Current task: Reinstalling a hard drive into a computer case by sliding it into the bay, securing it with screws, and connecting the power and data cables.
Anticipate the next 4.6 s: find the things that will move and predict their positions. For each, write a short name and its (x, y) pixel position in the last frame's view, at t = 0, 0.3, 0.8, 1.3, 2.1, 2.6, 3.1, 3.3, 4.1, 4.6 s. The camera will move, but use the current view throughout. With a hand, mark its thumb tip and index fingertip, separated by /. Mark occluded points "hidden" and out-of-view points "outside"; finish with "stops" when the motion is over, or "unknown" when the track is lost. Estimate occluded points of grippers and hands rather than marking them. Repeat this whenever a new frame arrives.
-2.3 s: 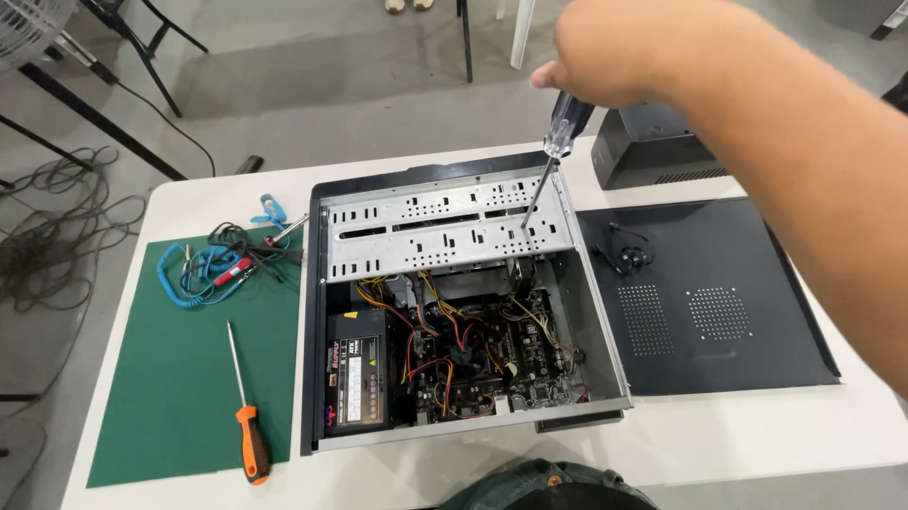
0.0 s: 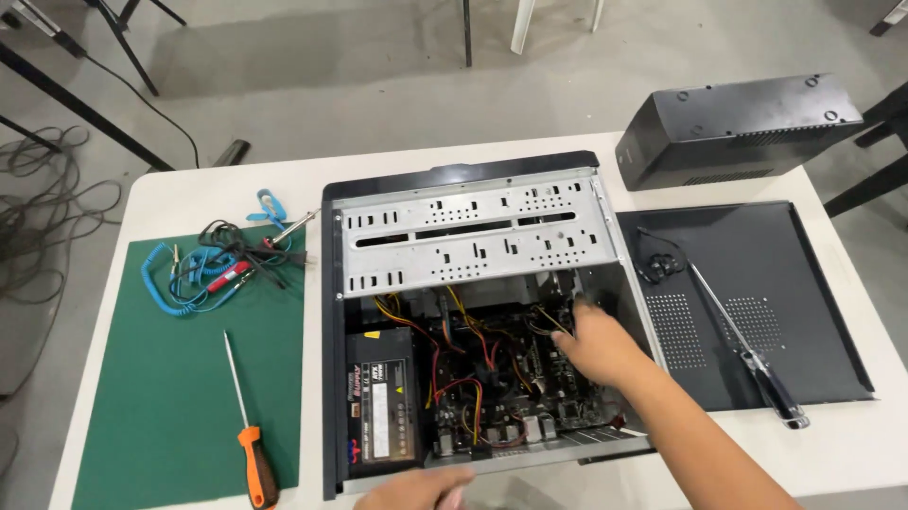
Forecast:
yellow, red and black power cable bundle: (457, 375) (457, 375) (457, 375) (457, 375) (442, 340) (428, 348) (381, 366) (351, 376) (314, 397) (320, 383)
thin multicolored front-panel wires: (553, 326) (536, 358) (540, 325) (533, 365) (528, 329) (524, 303) (555, 316) (527, 312) stops
left hand: (464, 476)/(478, 450) (511, 362)/(519, 338) (530, 332)/(534, 322) (495, 334)/(509, 327) (406, 246)/(428, 256) (450, 308)/(461, 316) (410, 325)/(425, 309) (385, 330)/(410, 307) (365, 383)/(394, 339) (362, 383)/(396, 342)
right hand: (557, 331)/(574, 313) (547, 350)/(548, 373) (548, 337)/(546, 345) (541, 357)/(536, 363) (467, 341)/(476, 328) (476, 339)/(472, 340) (576, 340)/(585, 320) (505, 351)/(512, 333) (490, 300)/(487, 282) (492, 303)/(490, 288)

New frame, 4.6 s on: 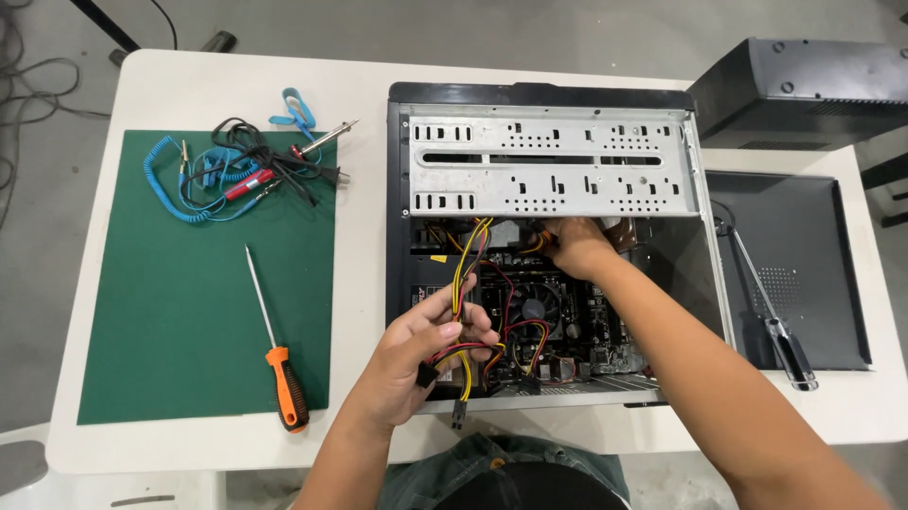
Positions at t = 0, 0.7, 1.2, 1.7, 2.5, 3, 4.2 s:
yellow, red and black power cable bundle: (461, 323) (439, 319) (458, 324) (461, 330) (495, 296) (427, 274) (485, 286)
left hand: (456, 324)/(478, 283) (414, 320)/(467, 278) (430, 336)/(479, 290) (447, 342)/(475, 279) (471, 262)/(468, 311) (379, 253)/(399, 280) (463, 267)/(458, 252)
right hand: (545, 251)/(541, 235) (552, 270)/(566, 265) (513, 324)/(501, 322) (511, 369)/(513, 350) (491, 384)/(492, 375) (484, 349)/(489, 339) (498, 353)/(485, 341)

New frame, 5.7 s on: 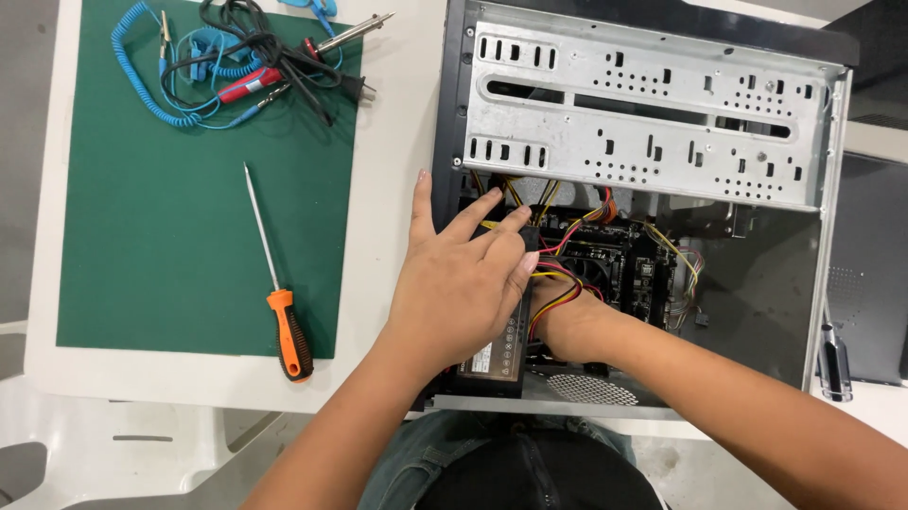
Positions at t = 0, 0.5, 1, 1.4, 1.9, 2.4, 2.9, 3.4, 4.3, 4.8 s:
yellow, red and black power cable bundle: (548, 266) (547, 267) (546, 270) (546, 265) (548, 265) (548, 264) (552, 263) (564, 264) (695, 344) (629, 362)
thin multicolored front-panel wires: (678, 254) (678, 254) (678, 254) (678, 254) (678, 254) (678, 254) (678, 254) (678, 254) (678, 254) (643, 298)
left hand: (532, 254)/(505, 268) (531, 254)/(511, 256) (531, 254)/(508, 261) (532, 253)/(510, 259) (533, 253)/(516, 248) (532, 252)/(516, 247) (534, 253)/(515, 257) (543, 255)/(530, 246) (732, 310)/(679, 317) (628, 302)/(607, 289)
right hand: (554, 362)/(542, 351) (552, 374)/(539, 363) (546, 383)/(535, 373) (543, 384)/(532, 376) (544, 384)/(533, 376) (546, 386)/(535, 379) (518, 351)/(508, 344) (522, 335)/(512, 329) (828, 343)/(810, 326) (685, 325)/(691, 299)

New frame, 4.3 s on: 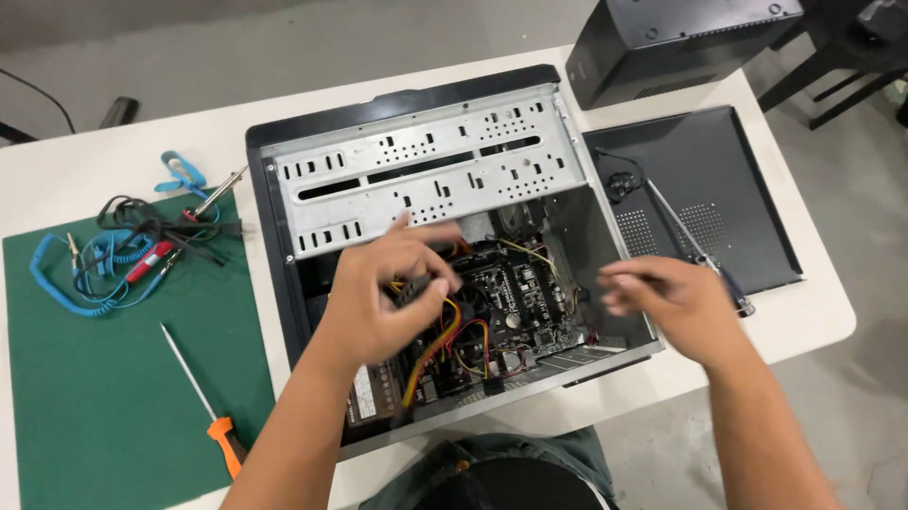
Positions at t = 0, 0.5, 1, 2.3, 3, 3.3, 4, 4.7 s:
yellow, red and black power cable bundle: (440, 323) (459, 361) stops
thin multicolored front-panel wires: (532, 255) (521, 300) (532, 267) (540, 269) (519, 261) (538, 270) (537, 267) (528, 260)
left hand: (450, 289)/(426, 308) (496, 309)/(478, 305) (511, 306)/(512, 239) (526, 279)/(529, 248) (506, 261)/(512, 246) (516, 270)/(519, 251) (528, 268)/(526, 250) (516, 250)/(506, 236)
right hand: (620, 279)/(607, 271) (539, 309)/(541, 285) (537, 289)/(535, 287) (541, 271)/(540, 262) (522, 307)/(496, 300) (540, 284)/(535, 246) (538, 270)/(540, 252) (529, 276)/(520, 273)

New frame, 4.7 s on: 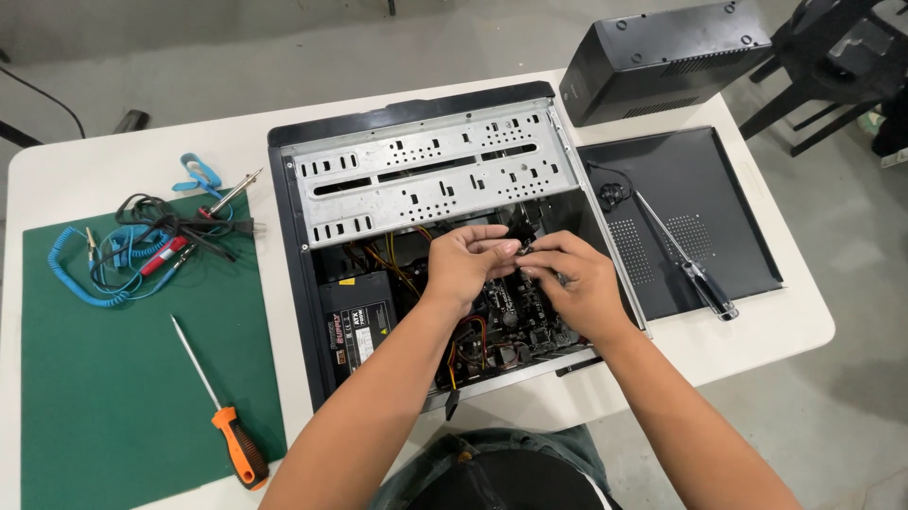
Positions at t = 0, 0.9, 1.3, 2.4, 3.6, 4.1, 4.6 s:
thin multicolored front-panel wires: (524, 256) (526, 257) (532, 258) (530, 258) (528, 265) (547, 274) (550, 275)
left hand: (512, 244)/(503, 232) (522, 253)/(512, 237) (527, 262)/(518, 227) (518, 261)/(516, 214) (515, 257)/(493, 208) (541, 261)/(522, 225) (525, 285)/(527, 277)
right hand: (524, 264)/(516, 260) (531, 257)/(530, 247) (537, 254)/(536, 247) (536, 262)/(534, 255) (528, 265)/(527, 258) (544, 259)/(542, 254) (563, 246)/(558, 246)

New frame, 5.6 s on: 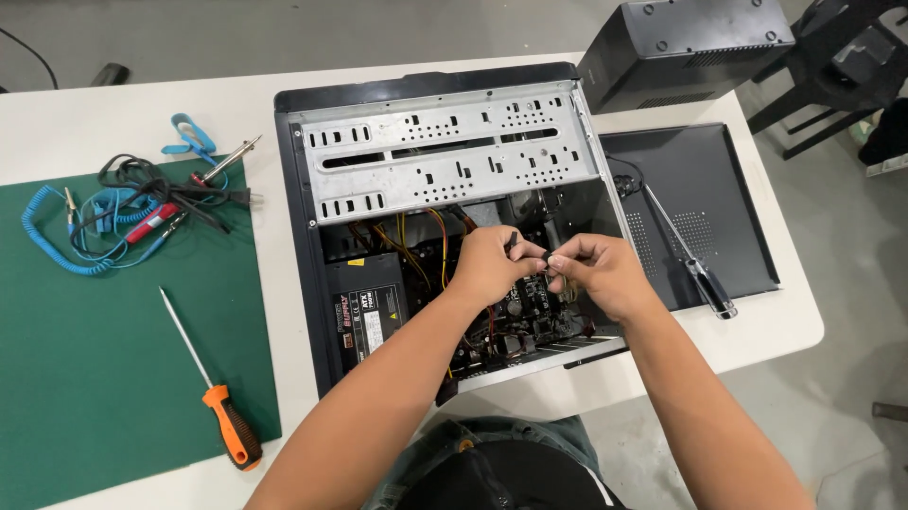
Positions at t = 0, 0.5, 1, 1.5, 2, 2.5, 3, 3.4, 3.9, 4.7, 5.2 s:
thin multicolored front-panel wires: (550, 266) (552, 268) (553, 272) (572, 300) (570, 295) (572, 293) (570, 292) (576, 294) (544, 284) (546, 284) (560, 287)
left hand: (539, 262)/(526, 266) (540, 264)/(524, 271) (532, 263)/(523, 275) (534, 350)/(530, 353) (543, 342)/(529, 351) (530, 343)/(521, 350) (527, 343)/(523, 347) (526, 319)/(523, 326) (514, 254)/(513, 271) (512, 272)/(510, 267) (518, 278)/(515, 288)
right hand: (552, 261)/(550, 261) (553, 262)/(551, 263) (557, 268)/(553, 269) (567, 274)/(575, 270) (557, 270)/(569, 267) (558, 263)/(574, 266) (556, 264)/(575, 268) (576, 272)/(581, 258) (532, 273)/(531, 269) (538, 269)/(536, 267) (565, 266)/(581, 266)

